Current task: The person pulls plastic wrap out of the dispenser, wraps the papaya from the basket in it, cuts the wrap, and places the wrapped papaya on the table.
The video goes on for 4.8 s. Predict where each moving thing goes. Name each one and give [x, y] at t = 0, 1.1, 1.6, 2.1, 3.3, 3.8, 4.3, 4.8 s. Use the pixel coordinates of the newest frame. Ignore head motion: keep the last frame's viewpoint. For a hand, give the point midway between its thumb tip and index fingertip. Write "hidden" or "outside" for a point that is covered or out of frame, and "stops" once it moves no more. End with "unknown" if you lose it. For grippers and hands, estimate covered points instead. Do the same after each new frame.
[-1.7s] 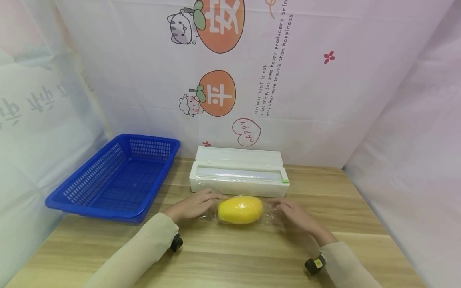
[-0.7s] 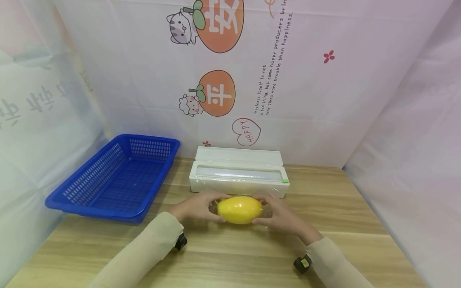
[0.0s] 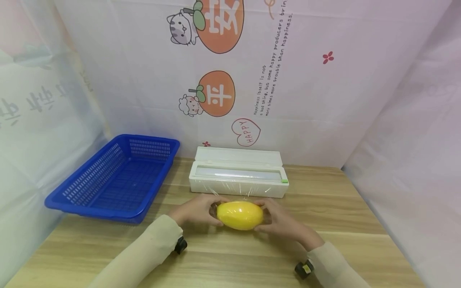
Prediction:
yellow papaya: [240, 215] [239, 209] [240, 205] [239, 200] stops
clear plastic wrap sheet: [240, 208] [239, 204] [240, 199] stops
left hand: [232, 215] [230, 208] [229, 202] [229, 199] [227, 195] stops
right hand: [258, 217] [259, 210] [259, 205] [258, 199] [258, 196] [259, 197] [262, 196] [280, 179]

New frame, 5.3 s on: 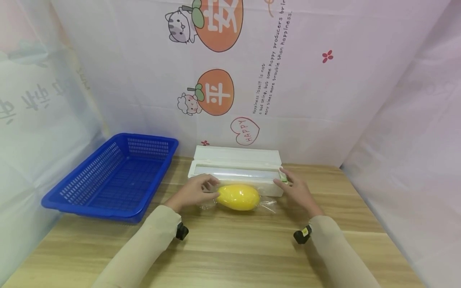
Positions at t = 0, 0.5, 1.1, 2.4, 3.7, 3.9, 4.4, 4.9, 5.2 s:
left hand: [224, 190] [247, 185] [286, 182] [287, 180] [281, 180] [280, 180] [276, 180] [276, 179] [272, 180]

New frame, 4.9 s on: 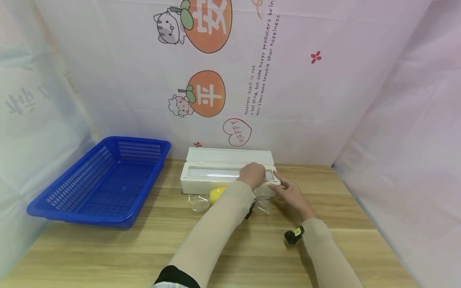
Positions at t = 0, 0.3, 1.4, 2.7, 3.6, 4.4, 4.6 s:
left hand: [268, 179] [265, 180] [260, 180] [249, 180] [243, 179] [239, 179] [237, 179]

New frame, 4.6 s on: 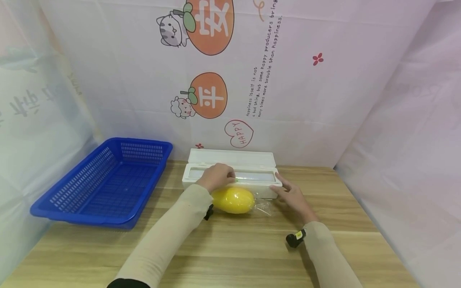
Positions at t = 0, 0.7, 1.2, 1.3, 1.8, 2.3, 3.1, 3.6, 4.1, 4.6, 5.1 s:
green cutter slider: [233, 179] [230, 179] [221, 179] [220, 179] [215, 179] [214, 179] [213, 178] [211, 178] stops
left hand: [239, 181] [236, 181] [226, 180] [225, 180] [220, 180] [219, 180] [217, 179] [215, 179] stops

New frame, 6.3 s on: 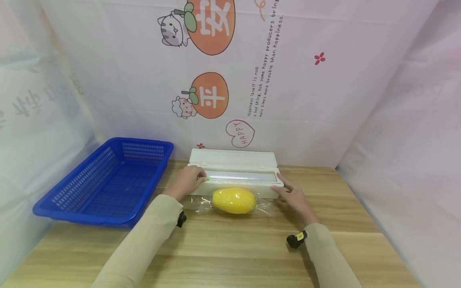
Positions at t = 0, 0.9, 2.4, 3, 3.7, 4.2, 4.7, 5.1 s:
green cutter slider: [207, 178] [200, 178] [188, 178] stops
left hand: [210, 179] [204, 179] [191, 177] [190, 176] [224, 192] [227, 201] [229, 200] [229, 207]
right hand: [279, 180] [281, 180] [280, 179] [281, 180] [279, 179] [249, 200] stops

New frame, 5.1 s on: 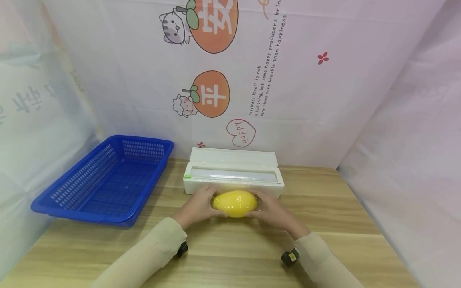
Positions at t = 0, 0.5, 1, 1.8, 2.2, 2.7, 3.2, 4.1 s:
yellow papaya: [235, 203] [236, 205] [236, 211] [235, 226] [236, 225] [235, 217] stops
clear plastic wrap sheet: [235, 203] [236, 204] [236, 208] [235, 226] [236, 225] [234, 218] stops
left hand: [229, 206] [231, 208] [228, 212] [225, 226] [226, 226] [223, 215] [230, 214] [229, 215]
right hand: [249, 203] [251, 205] [253, 209] [256, 225] [256, 222] [255, 208] [255, 205] [249, 215]

